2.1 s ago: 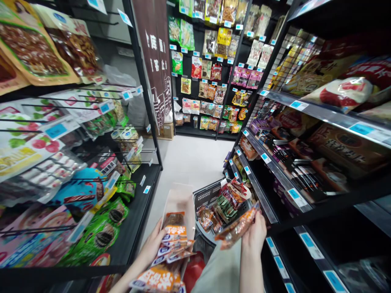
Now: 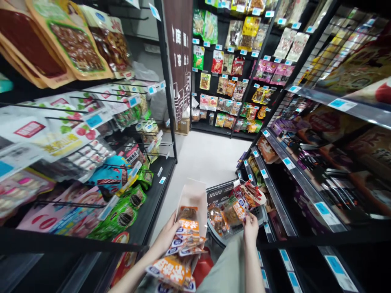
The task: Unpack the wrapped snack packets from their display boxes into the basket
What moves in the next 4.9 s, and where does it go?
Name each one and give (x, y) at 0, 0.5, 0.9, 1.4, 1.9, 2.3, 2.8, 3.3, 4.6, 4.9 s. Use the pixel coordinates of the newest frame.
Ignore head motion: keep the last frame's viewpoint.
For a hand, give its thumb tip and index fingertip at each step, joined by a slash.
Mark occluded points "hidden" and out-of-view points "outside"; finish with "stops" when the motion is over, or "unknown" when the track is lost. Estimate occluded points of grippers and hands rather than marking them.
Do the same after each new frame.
orange snack packet: hidden hidden hidden hidden (188, 228) (190, 221) (197, 212) (231, 214) hidden (217, 224)
right hand: (246, 214)/(248, 213) (203, 240)/(199, 235) (192, 242)/(187, 232) (197, 227)/(190, 225) (202, 231)/(189, 232) (201, 224)/(203, 207) (199, 217)/(199, 212) (234, 215)/(231, 209) unknown

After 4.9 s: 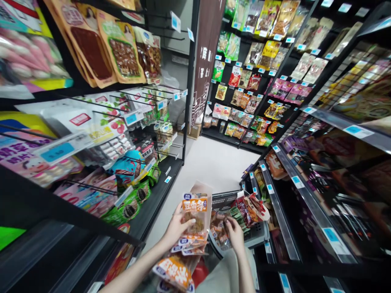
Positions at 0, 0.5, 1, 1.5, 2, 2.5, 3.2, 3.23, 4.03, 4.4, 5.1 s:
orange snack packet: (194, 216) (212, 211) (233, 224) (235, 228) (265, 256) (269, 259) (229, 245) (228, 244) hidden hidden hidden
orange snack packet: hidden hidden hidden hidden hidden hidden hidden hidden hidden (196, 224) (202, 215)
left hand: (194, 217)/(195, 210) (193, 218)/(197, 213) (192, 216)/(195, 214) (190, 216)/(194, 213) (188, 215)/(194, 212) (188, 215)/(193, 212) (188, 214)/(193, 212) (188, 214)/(193, 212) (191, 215)/(195, 213) (177, 214)/(195, 214) (195, 224)/(197, 211)
right hand: (228, 219)/(227, 218) (216, 216)/(213, 220) (238, 230)/(234, 232) (239, 237)/(235, 238) (271, 256)/(249, 258) (267, 253)/(257, 257) unknown

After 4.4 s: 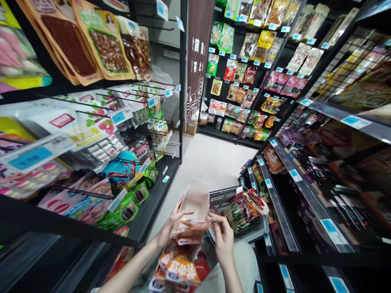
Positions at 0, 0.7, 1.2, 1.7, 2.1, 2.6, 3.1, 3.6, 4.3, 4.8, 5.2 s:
white cardboard display box: (189, 226) (186, 235) (185, 236) (184, 233) (184, 235) (183, 234) (185, 233) (188, 235) (190, 229) (188, 228) (187, 229)
orange snack packet: (194, 225) (200, 216) (211, 210) (259, 250) (261, 252) (234, 235) (217, 224) hidden hidden hidden hidden
orange snack packet: hidden (193, 211) (192, 206) (190, 209) (190, 210) (191, 211) (192, 213) (197, 214) (268, 256) (265, 255) (267, 260)
left hand: (174, 216)/(193, 214) (194, 225)/(196, 211) (190, 216)/(193, 206) (187, 212)/(189, 206) (187, 211)/(189, 206) (187, 212)/(189, 206) (188, 211)/(193, 210) (192, 218)/(195, 210) (191, 216)/(197, 213) (190, 214)/(195, 212) (190, 213)/(194, 212)
right hand: (214, 222)/(209, 222) (207, 205)/(209, 200) (214, 211)/(216, 209) (247, 230)/(249, 226) (251, 238)/(263, 236) unknown

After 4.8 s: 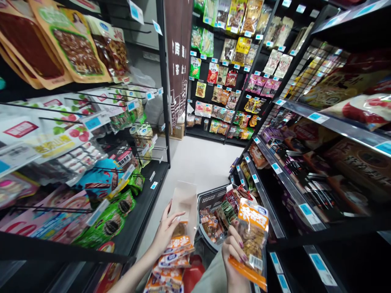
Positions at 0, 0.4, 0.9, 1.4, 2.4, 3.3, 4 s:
white cardboard display box: (178, 230) (177, 232) (176, 231) (177, 231) (178, 243) (176, 241) (174, 238)
orange snack packet: hidden hidden hidden hidden (191, 222) (201, 209) (246, 232)
left hand: (179, 215)/(184, 214) (179, 215)/(184, 213) (179, 215)/(184, 213) (176, 215)/(185, 213) (190, 238)/(191, 220) (181, 219)/(184, 210) (176, 214)/(179, 207)
right hand: (239, 229)/(241, 224) (248, 233)/(239, 229) (209, 232)/(205, 224) (192, 248)/(180, 242) (204, 199)/(204, 196) (199, 217)/(205, 211) (238, 229)/(234, 222)

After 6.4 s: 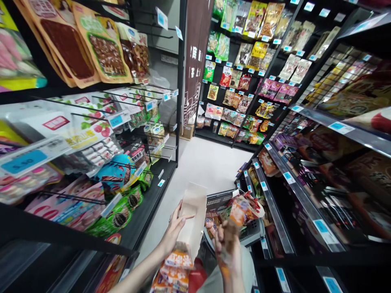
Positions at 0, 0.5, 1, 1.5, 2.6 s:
orange snack packet: hidden (253, 241) (258, 247) (231, 226) hidden
left hand: (184, 218)/(193, 216) (183, 216)/(191, 215) (187, 222)/(190, 224) (166, 277)/(179, 241) (171, 241)/(180, 245)

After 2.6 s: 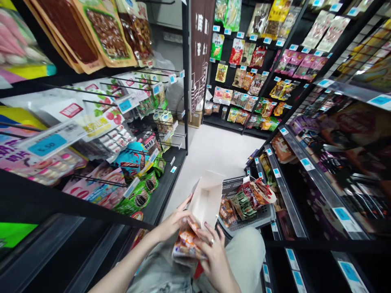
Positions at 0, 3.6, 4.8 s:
white cardboard display box: (200, 216) (178, 211) hidden
left hand: (187, 220)/(195, 224) (166, 220)/(167, 201) unknown

